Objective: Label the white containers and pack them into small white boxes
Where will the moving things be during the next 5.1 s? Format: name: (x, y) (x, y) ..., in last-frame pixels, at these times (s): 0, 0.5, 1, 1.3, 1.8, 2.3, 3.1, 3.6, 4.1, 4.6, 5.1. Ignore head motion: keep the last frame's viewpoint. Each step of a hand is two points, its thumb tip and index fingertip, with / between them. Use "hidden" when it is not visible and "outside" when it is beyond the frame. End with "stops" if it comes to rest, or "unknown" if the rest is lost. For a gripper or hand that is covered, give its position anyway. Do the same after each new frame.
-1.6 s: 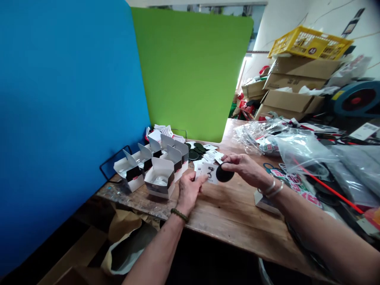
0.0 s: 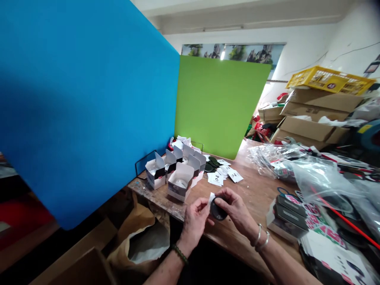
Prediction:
small white box with black lid: (180, 182) (183, 183) (194, 200) (194, 201) (193, 202) (196, 206) (198, 205) (259, 237) (290, 235) stops
small white box with black lid: (193, 166) (193, 166) (193, 166) (193, 166) (193, 166) (193, 166) (193, 166) (193, 166) (192, 167) (191, 182) (191, 182)
black round disc: (218, 209) (221, 204) (194, 190) (192, 193) (191, 201) hidden hidden hidden hidden hidden hidden
white printed paper card: hidden hidden hidden hidden hidden hidden hidden hidden hidden (234, 174) (228, 185)
left hand: (213, 204)/(214, 202) (191, 193)/(171, 179) (198, 210)/(183, 197) (200, 211)/(184, 198) (200, 213)/(183, 198) (188, 204)/(192, 200) (192, 206)/(198, 199) (237, 226)/(236, 208) (197, 177)/(195, 178) (207, 196)/(207, 188) (221, 194)/(216, 181)
right hand: (217, 199)/(217, 197) (220, 200)/(216, 196) (198, 188)/(196, 188) (195, 190)/(193, 191) (201, 192)/(197, 193) (200, 200)/(197, 194) (202, 207)/(195, 196) (267, 241)/(255, 223) unknown

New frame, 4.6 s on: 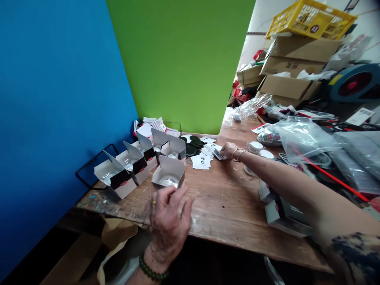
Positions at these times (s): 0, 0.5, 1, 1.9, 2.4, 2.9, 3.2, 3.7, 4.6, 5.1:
small white box with black lid: (169, 174) (169, 174) (169, 174) (169, 174) (172, 193) (174, 197) (170, 196) (174, 205) (166, 205) (252, 241)
black round disc: hidden hidden (189, 147) (221, 193) (163, 186) (162, 203) hidden hidden hidden hidden
white printed paper card: (218, 152) (214, 169) (202, 179) (204, 194) hidden hidden hidden hidden hidden hidden
left hand: (190, 197)/(189, 187) (208, 183)/(200, 168) (201, 186)/(200, 175) (192, 199)/(163, 184) (179, 205)/(152, 193) (182, 210)/(152, 204) (178, 212)/(148, 200) (158, 220)/(159, 210) (161, 218)/(167, 205) (259, 264)/(268, 247)
right hand: (219, 154)/(222, 156) (218, 162)/(220, 161) (189, 153)/(185, 148) (215, 189)/(218, 180) (164, 182)/(161, 179) (161, 194)/(162, 194) (170, 199)/(165, 200) (175, 204)/(169, 198) (175, 218)/(168, 197) (304, 284)/(285, 251)

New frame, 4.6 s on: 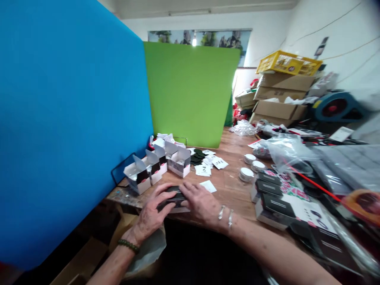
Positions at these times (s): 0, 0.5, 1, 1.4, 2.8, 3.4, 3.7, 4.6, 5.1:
small white box with black lid: (175, 199) (246, 231) (277, 219) stops
small white box with black lid: (179, 162) (179, 162) (179, 162) (181, 159) (175, 186) (188, 196) (188, 192) stops
white paper card: (208, 187) (208, 187) (208, 187) (207, 187) (190, 155) (188, 169) (181, 177) (180, 187) hidden
left hand: (173, 202)/(177, 193) (242, 236)/(247, 221) (231, 201)/(232, 190) (188, 168)/(180, 158) (184, 189)/(160, 177) (188, 206)/(178, 184) (190, 205)/(180, 187) (188, 207)/(181, 185) (180, 203)/(179, 186)
right hand: (183, 203)/(178, 188) (269, 241)/(256, 219) (242, 183)/(236, 181) (209, 188)/(201, 183) (190, 157)/(189, 154) (191, 166)/(194, 167) (186, 175)/(188, 176) (184, 185)/(182, 185) (191, 178)/(193, 172)

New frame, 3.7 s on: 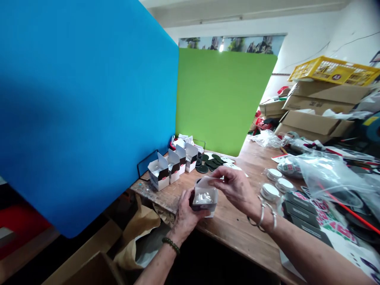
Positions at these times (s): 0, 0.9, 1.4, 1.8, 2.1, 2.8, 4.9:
small white box with black lid: (205, 198) (203, 200) (203, 197) (202, 201) (202, 202) (204, 199) (265, 206)
small white box with black lid: (159, 173) (159, 173) (159, 173) (159, 173) (159, 173) (159, 173) (184, 190)
white paper card: (205, 183) (200, 192) hidden hidden hidden hidden hidden
left hand: (207, 212)/(198, 191) (205, 214)/(200, 190) (198, 208)/(199, 190) (196, 201)/(194, 197) (199, 202)/(199, 193) (201, 204)/(204, 194) (195, 199)/(172, 184)
right hand: (210, 181)/(211, 182) (204, 191)/(202, 190) (212, 185)/(214, 178) (209, 209)/(204, 190) (208, 204)/(203, 191) (207, 207)/(206, 188) (219, 169)/(215, 164)

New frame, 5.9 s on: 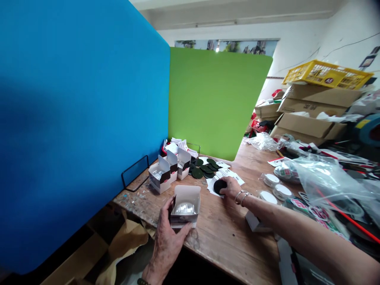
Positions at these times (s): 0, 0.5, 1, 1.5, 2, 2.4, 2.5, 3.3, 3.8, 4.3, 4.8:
small white box with black lid: (186, 207) (185, 209) (190, 217) (187, 223) (187, 220) (187, 216) (186, 220) (186, 227) (187, 229) (188, 225) (190, 222)
black round disc: (220, 187) (224, 178) (199, 196) (188, 207) hidden hidden hidden hidden hidden hidden hidden
left hand: (188, 219)/(173, 198) (185, 221)/(170, 197) (189, 232)/(181, 203) (188, 235)/(183, 204) (187, 233)/(183, 203) (182, 224)/(185, 208) (181, 221)/(185, 211) (184, 222)/(189, 211) (185, 219)/(190, 212) (183, 223)/(189, 213) (182, 221)/(189, 208)
right hand: (222, 191)/(219, 183) (223, 182)/(223, 179) (200, 197)/(199, 197) (193, 205)/(187, 205) (192, 210)/(187, 211) (196, 203)/(199, 189) (192, 209)/(195, 199) (196, 218)/(191, 212) (196, 220)/(192, 207) (199, 220)/(190, 208) (200, 223)/(192, 212)

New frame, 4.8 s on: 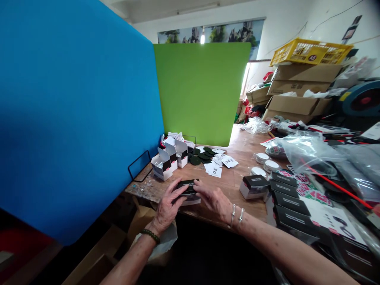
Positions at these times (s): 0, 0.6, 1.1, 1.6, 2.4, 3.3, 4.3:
small white box with black lid: (254, 187) (254, 187) (253, 182) (249, 171) stops
small white box with black lid: (188, 192) (188, 191) (251, 198) (254, 183) (245, 181) stops
small white box with black lid: (162, 165) (162, 165) (162, 165) (162, 165) (160, 166) (177, 177) (177, 177)
black round disc: hidden hidden hidden hidden (192, 160) (197, 194) (201, 193)
white printed paper card: hidden hidden hidden (215, 170) hidden (210, 169) (197, 183)
left hand: (183, 195)/(187, 185) (187, 192)/(189, 184) (249, 210)/(251, 198) (250, 190)/(255, 182) (171, 174)/(151, 165) (199, 190)/(193, 191) (190, 190)/(185, 186)
right hand: (198, 195)/(190, 188) (193, 200)/(190, 190) (261, 182)/(253, 181) (252, 171)/(249, 173) (195, 165)/(193, 159) (211, 175)/(210, 170) (198, 189)/(199, 188)

